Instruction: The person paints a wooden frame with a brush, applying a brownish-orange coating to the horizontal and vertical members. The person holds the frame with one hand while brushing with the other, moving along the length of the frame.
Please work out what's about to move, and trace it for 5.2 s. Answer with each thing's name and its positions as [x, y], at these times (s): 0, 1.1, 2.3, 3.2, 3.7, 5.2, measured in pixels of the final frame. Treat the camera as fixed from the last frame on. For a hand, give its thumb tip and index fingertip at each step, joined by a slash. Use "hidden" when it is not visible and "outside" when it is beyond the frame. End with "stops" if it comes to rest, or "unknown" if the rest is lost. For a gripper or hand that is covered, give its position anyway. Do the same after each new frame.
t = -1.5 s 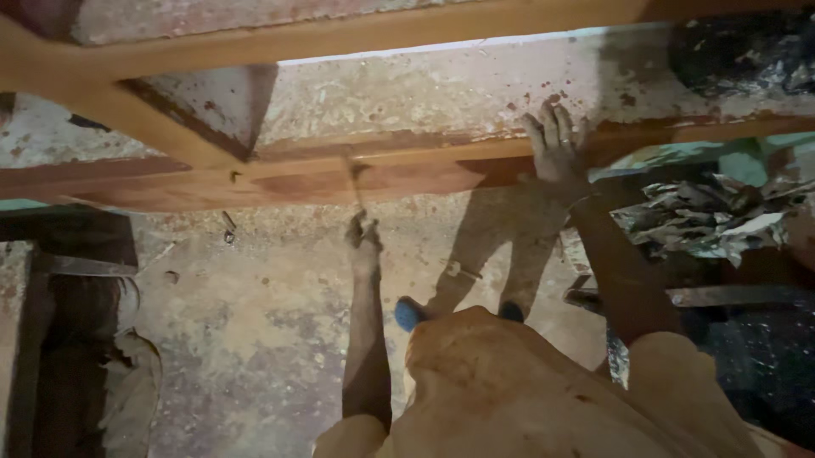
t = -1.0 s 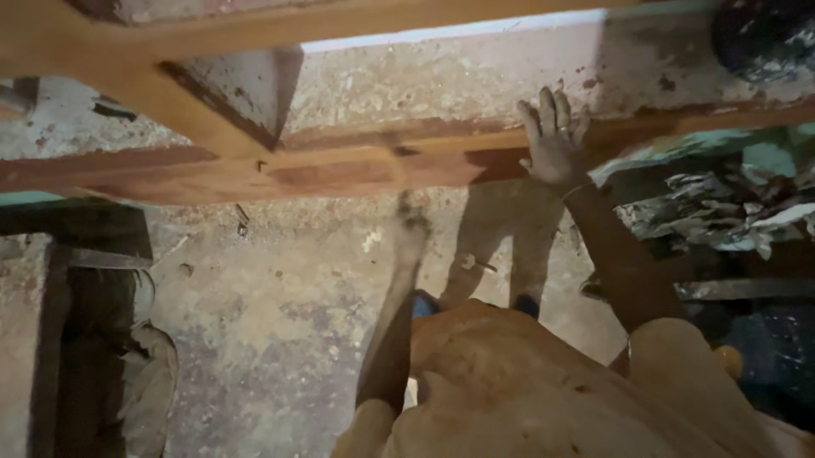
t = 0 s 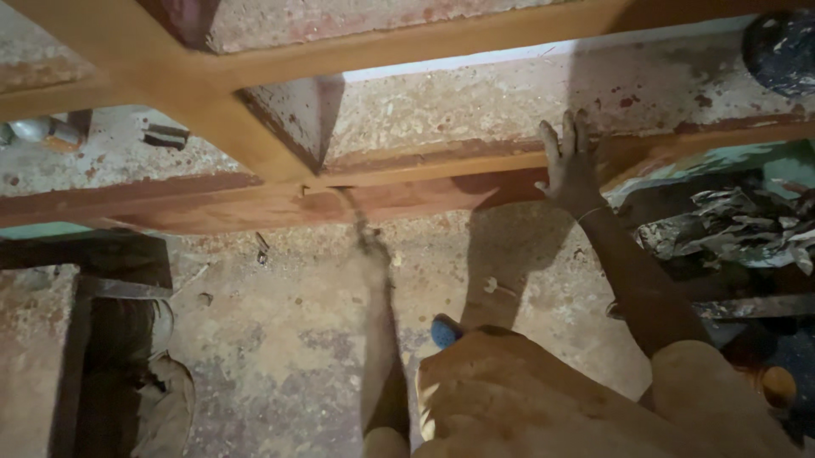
paintbrush: [355, 214] [334, 217] [444, 206] [321, 234] [476, 205] [450, 208]
left hand: [368, 233]/[367, 226] [354, 241]/[341, 230] [447, 236]/[445, 222] [342, 255]/[335, 244] [472, 246]/[470, 224] [449, 241]/[457, 233]

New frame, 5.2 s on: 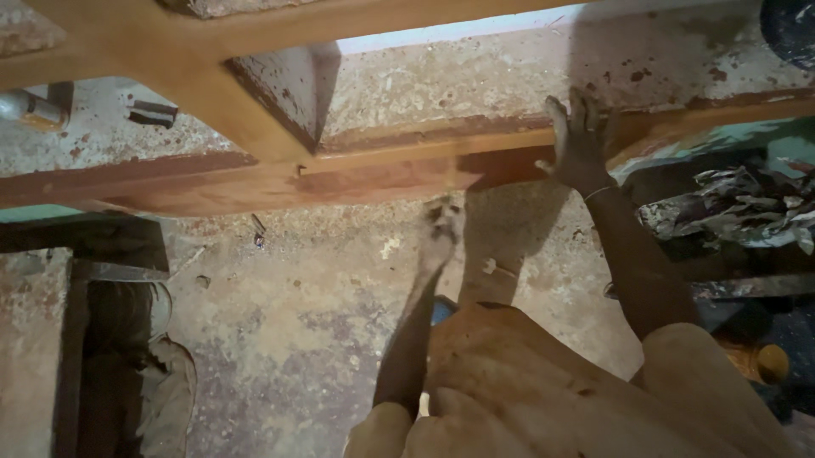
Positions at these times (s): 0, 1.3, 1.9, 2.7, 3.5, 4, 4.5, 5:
paintbrush: [452, 182] [423, 176] [435, 182] [324, 201] [359, 194] [446, 183] [330, 197] [414, 182]
left hand: [451, 216]/[459, 208] [428, 213]/[425, 205] [442, 220]/[438, 204] [343, 226]/[336, 220] [366, 218]/[359, 210] [451, 221]/[446, 208] [341, 220]/[338, 211] [423, 224]/[417, 208]

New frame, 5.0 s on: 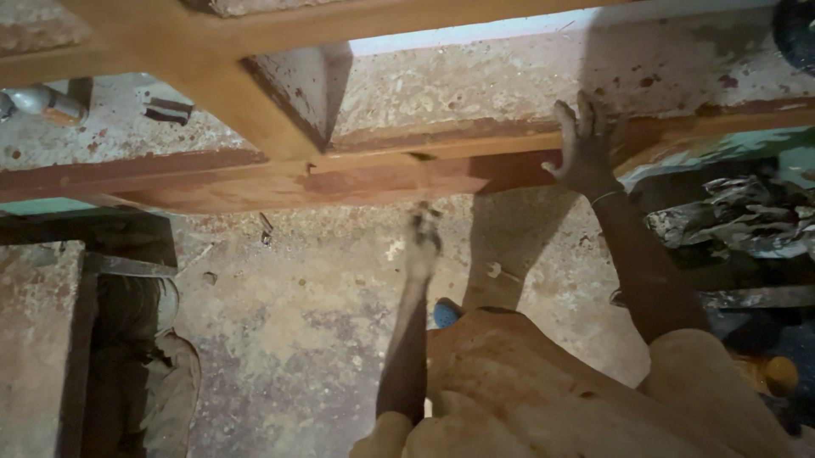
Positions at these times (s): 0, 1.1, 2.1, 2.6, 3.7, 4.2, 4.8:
paintbrush: [423, 186] [523, 179] [526, 181] [403, 201] [428, 189] [541, 181] [440, 184]
left hand: [430, 228]/[425, 211] [506, 224]/[508, 213] [505, 223]/[507, 206] [420, 227]/[412, 219] [449, 220]/[439, 212] [529, 210]/[530, 201] [452, 215]/[445, 205]
right hand: [541, 164]/[560, 105] [542, 167]/[561, 105] [537, 148]/[557, 100] [586, 140]/[584, 105] [571, 170]/[579, 105] [592, 154]/[576, 109] [593, 153]/[576, 110]

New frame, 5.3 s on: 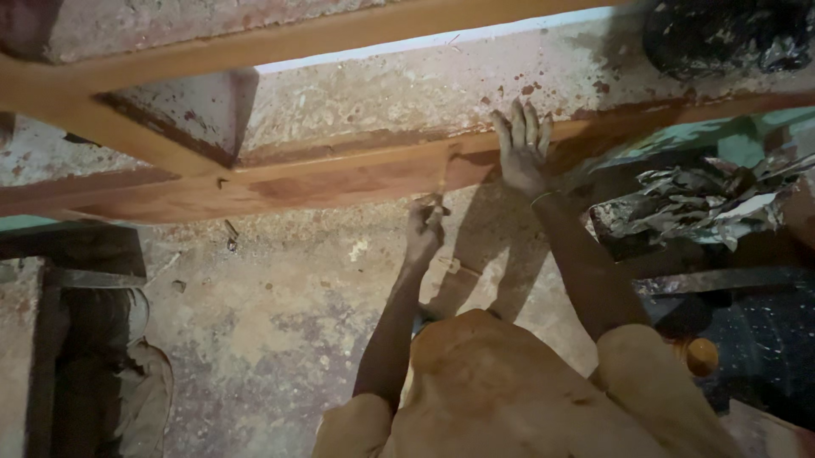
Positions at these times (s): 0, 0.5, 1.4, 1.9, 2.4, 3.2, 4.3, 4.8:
paintbrush: [443, 177] [368, 182] [345, 197] [444, 171] [276, 194] [346, 188] [338, 202] [169, 235]
left hand: [438, 208]/[437, 200] [384, 212]/[384, 206] [369, 226]/[363, 223] [434, 210]/[431, 201] [292, 231]/[289, 223] [344, 225]/[349, 227] [337, 240]/[335, 232] [195, 259]/[200, 253]
right hand: [512, 147]/[496, 112] [507, 143]/[497, 106] [489, 170]/[490, 108] [494, 167]/[500, 105] [458, 161]/[485, 110] [465, 169]/[500, 113] stops

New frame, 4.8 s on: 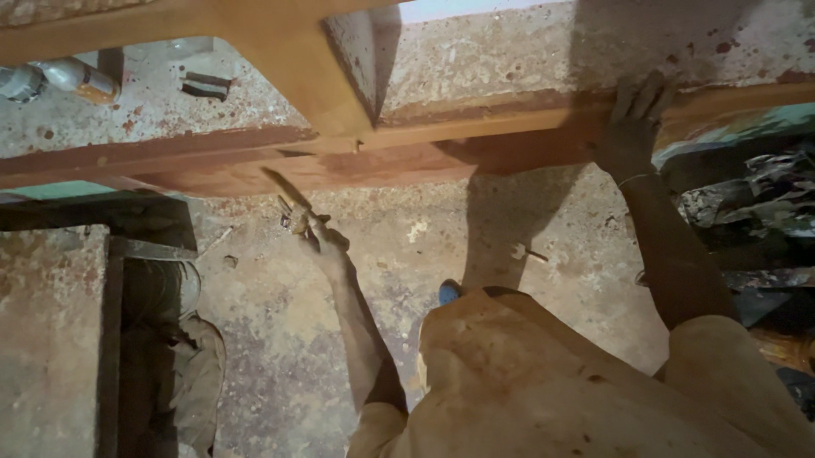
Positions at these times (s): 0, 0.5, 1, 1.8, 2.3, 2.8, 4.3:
paintbrush: [292, 193] [453, 170] [395, 177] [438, 165] [417, 166] [387, 175] [460, 160]
left hand: [315, 218]/[317, 214] [447, 211]/[444, 199] [406, 205]/[404, 198] [435, 203]/[433, 195] [425, 193]/[428, 192] [397, 200]/[398, 198] [463, 199]/[462, 188]

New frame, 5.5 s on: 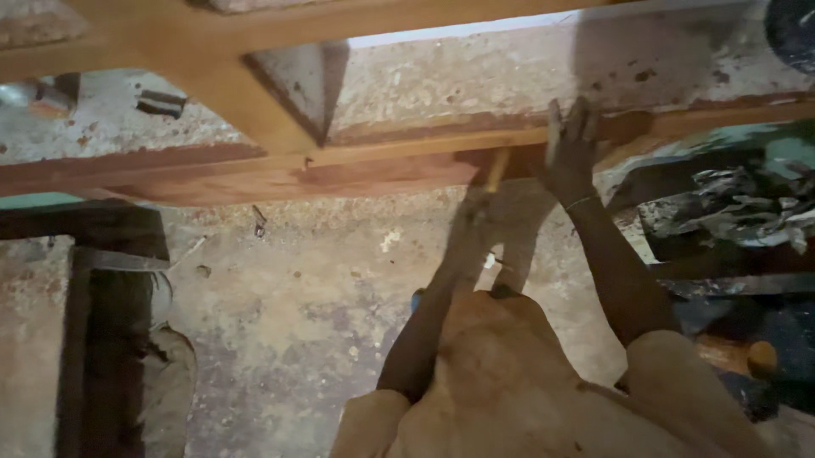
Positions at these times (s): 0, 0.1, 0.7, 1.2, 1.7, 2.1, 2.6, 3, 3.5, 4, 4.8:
paintbrush: [494, 176] [448, 181] [404, 179] [508, 160] [410, 170] [535, 157] [595, 158] [669, 137] [564, 147] [635, 146] [738, 145]
left hand: [474, 214]/[473, 201] [441, 209]/[439, 199] [414, 202]/[412, 195] [506, 190]/[509, 197] [431, 206]/[423, 197] [529, 204]/[529, 200] [582, 205]/[588, 178] [465, 144]/[451, 109] stops
right hand: [525, 154]/[557, 106] [531, 161]/[552, 107] [587, 141]/[626, 92] [573, 158]/[607, 100] [567, 151]/[604, 90] [565, 165]/[583, 135] [582, 203]/[579, 198] [645, 162]/[651, 153] [568, 178]/[572, 164] [619, 168]/[628, 153] [708, 169]/[726, 157]

